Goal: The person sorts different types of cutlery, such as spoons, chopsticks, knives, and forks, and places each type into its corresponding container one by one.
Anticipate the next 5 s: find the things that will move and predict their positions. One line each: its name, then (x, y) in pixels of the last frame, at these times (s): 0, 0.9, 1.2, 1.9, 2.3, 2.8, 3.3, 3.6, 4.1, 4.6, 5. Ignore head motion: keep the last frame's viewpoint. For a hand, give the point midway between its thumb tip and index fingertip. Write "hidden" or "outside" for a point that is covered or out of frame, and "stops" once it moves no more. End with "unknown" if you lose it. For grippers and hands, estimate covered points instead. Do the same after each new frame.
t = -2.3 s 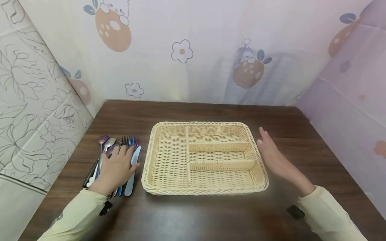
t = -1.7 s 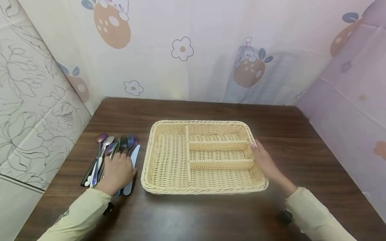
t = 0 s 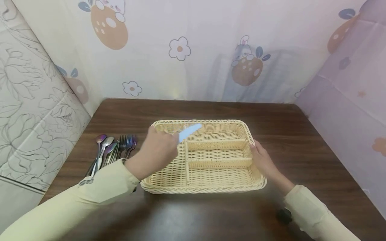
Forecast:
pale blue plastic knife: (172, 140) (226, 169) (223, 176) (223, 176) (220, 178) stops
blue metal fork: (124, 163) (124, 163) (124, 163) (124, 163) (124, 163) (124, 163) (123, 166) (123, 164) (130, 149) (161, 147) (163, 150)
left hand: (176, 147) (229, 171) (227, 177) (226, 179) (193, 157) (128, 158) (128, 161) (127, 160) (139, 143) (169, 141) (170, 146)

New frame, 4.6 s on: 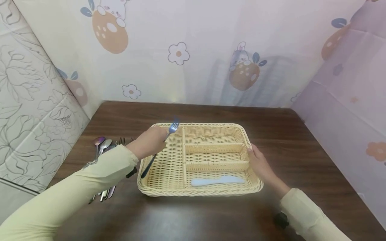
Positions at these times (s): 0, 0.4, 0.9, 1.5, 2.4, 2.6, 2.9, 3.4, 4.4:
blue metal fork: (159, 149) (161, 152) (162, 157) (164, 159) stops
purple metal fork: (120, 170) (120, 170) (120, 170) (120, 170) (122, 167) (123, 166) (126, 152) (155, 146) (163, 157)
left hand: (167, 144) (168, 149) (171, 153) (170, 147) (129, 159) (129, 159) (132, 148) (160, 141) (170, 152)

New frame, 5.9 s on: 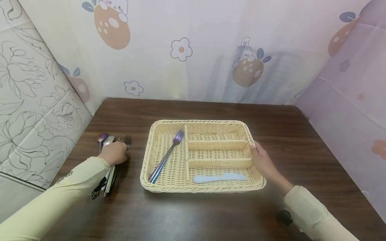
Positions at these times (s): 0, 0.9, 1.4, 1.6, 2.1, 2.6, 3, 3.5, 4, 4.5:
black metal fork: (120, 163) (131, 149) (166, 142) (172, 152) (171, 155) stops
iridescent gold spoon: hidden (101, 171) (101, 171) (101, 171) (101, 171) (101, 171) (101, 171) (101, 171) (101, 169) (105, 162)
left hand: (127, 157) (139, 145) (174, 139) (180, 148) (178, 153) (177, 154) (153, 139) unknown

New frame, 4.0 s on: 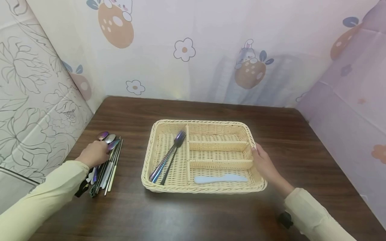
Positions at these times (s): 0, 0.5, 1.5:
iridescent gold spoon: (103, 167) (107, 160) (181, 124)
left hand: (109, 157) (114, 154) (185, 121)

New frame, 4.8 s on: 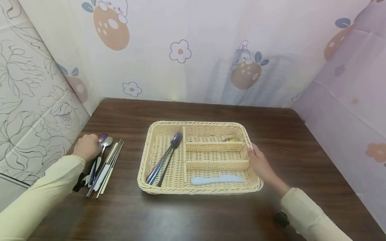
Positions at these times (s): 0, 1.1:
iridescent purple spoon: (96, 159) (124, 121)
left hand: (99, 148) (132, 119)

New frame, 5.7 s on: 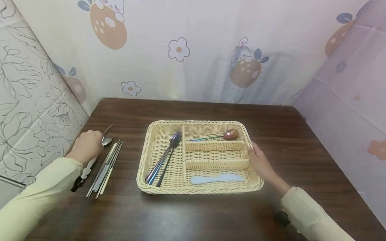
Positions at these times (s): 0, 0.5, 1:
white-handled steel spoon: (95, 153) (118, 134) (172, 120)
left hand: (102, 144) (125, 128) (177, 120)

